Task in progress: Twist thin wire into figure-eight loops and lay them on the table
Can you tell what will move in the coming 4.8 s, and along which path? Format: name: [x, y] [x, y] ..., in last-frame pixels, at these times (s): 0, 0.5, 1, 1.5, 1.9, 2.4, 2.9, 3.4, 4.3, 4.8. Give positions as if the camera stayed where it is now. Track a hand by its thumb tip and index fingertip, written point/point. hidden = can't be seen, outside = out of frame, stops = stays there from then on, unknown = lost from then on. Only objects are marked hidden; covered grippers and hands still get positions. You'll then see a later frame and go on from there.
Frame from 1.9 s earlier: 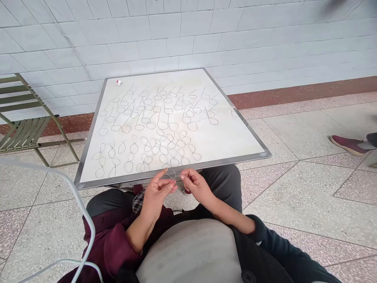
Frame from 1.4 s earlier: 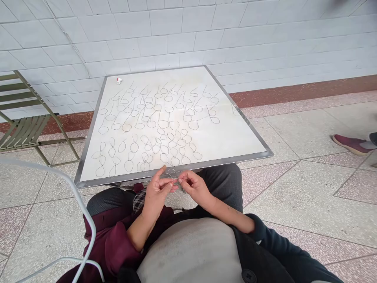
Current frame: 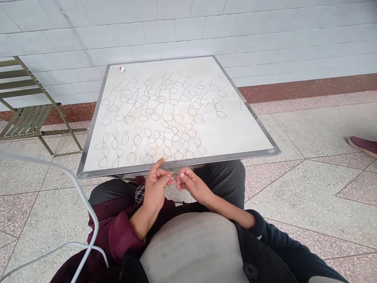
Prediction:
left hand: [171, 173]/[164, 160] [172, 173]/[165, 161] [170, 172]/[161, 159] [170, 172]/[162, 160] [170, 173]/[162, 161] [168, 171]/[160, 160] [169, 171]/[161, 160] [176, 177]/[166, 159] [178, 177]/[169, 159] [175, 175]/[167, 160]
right hand: [181, 174]/[180, 179] [182, 175]/[180, 178] [178, 190]/[177, 184] [176, 184]/[179, 183] [177, 181]/[179, 181] [176, 181]/[178, 177] [175, 181]/[178, 176] [177, 170]/[175, 170] [176, 168]/[173, 167] [177, 173]/[172, 170]

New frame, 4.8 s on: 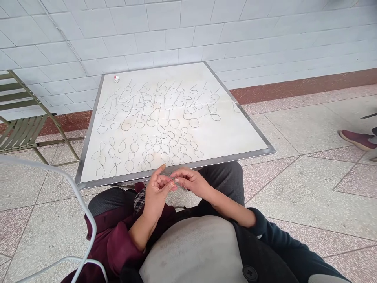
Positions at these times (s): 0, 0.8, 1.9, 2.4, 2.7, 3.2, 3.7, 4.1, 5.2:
left hand: [173, 181]/[165, 166] [175, 182]/[170, 170] [170, 177]/[166, 170] [171, 179]/[166, 170] [171, 180]/[167, 172] [169, 178]/[166, 171] [169, 178]/[165, 170] [165, 177]/[160, 172] [170, 180]/[164, 170]
right hand: [176, 179]/[170, 176] [175, 178]/[171, 179] [176, 178]/[174, 179] [178, 180]/[173, 181] [179, 184]/[174, 187] [176, 183]/[172, 184] [173, 183]/[169, 183] [174, 183]/[171, 180] [172, 179]/[171, 179]

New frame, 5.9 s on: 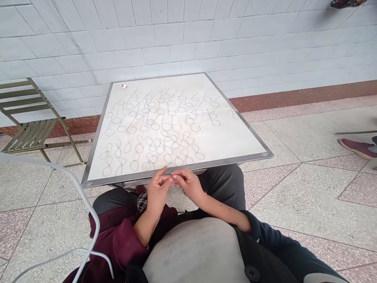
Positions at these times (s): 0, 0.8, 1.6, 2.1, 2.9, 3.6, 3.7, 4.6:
thin wire figure-eight loop: [172, 175] [168, 179] [170, 178] [168, 179] [169, 179] [173, 176] [178, 180] [179, 173]
left hand: [173, 179]/[168, 169] [166, 177]/[161, 170] [168, 177]/[162, 169] [167, 177]/[161, 169] [168, 178]/[163, 171] [176, 181]/[170, 170] [180, 185]/[176, 174] [172, 178]/[176, 174]
right hand: [175, 177]/[173, 177] [173, 182]/[171, 182] [174, 182]/[173, 184] [173, 184]/[171, 181] [172, 187]/[170, 186] [178, 180]/[173, 172] [179, 181]/[172, 169] [181, 168]/[181, 169]

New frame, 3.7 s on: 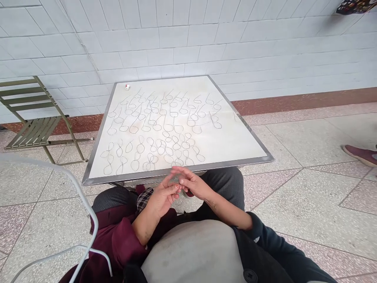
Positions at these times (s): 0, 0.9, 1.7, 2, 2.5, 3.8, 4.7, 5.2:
thin wire figure-eight loop: [178, 180] [180, 174] [199, 145] [202, 132] [203, 133] [198, 132] stops
left hand: [180, 185]/[177, 174] [172, 178]/[176, 175] [177, 181]/[178, 175] [179, 181]/[179, 177] [179, 180]/[178, 177] [182, 192]/[185, 189] [178, 187]/[181, 185] [157, 179]/[160, 176]
right hand: [179, 181]/[173, 170] [182, 169]/[181, 170] [203, 143]/[201, 146] [203, 132]/[204, 133] [202, 132]/[201, 132] [168, 164]/[170, 166] [168, 163]/[164, 162] [165, 166]/[158, 167]

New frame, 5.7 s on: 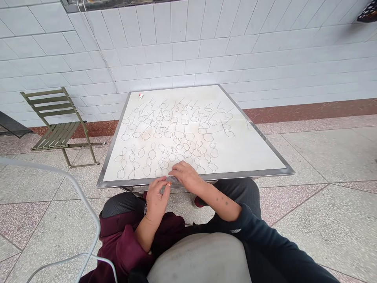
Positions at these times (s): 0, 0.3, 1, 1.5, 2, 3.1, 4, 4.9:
thin wire loop with tail: [227, 130] [227, 130] [227, 130] [225, 128] [221, 136] [186, 179] [183, 179] [182, 174]
left hand: [169, 185]/[171, 184] [169, 185]/[171, 182] [167, 179]/[171, 174] [187, 182]/[189, 178] [184, 180]/[184, 176] [185, 185]/[189, 184] [179, 183]/[172, 174] [180, 185]/[172, 173]
right hand: [174, 175]/[168, 175] [174, 174]/[168, 174] [186, 166]/[178, 164] [232, 133]/[229, 133] [227, 140]/[224, 140] [188, 179]/[186, 180] [187, 180]/[187, 180] [194, 175]/[186, 167]

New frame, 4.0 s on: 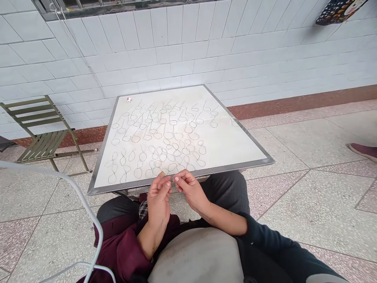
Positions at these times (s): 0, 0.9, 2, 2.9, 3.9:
left hand: [169, 182]/[163, 174] [170, 184]/[162, 173] [177, 191]/[171, 176] [176, 192]/[170, 176] [174, 191]/[168, 175]
right hand: [176, 178]/[176, 179] [182, 173]/[175, 166] [179, 185]/[174, 191] [175, 185]/[170, 187] [169, 181]/[170, 186]

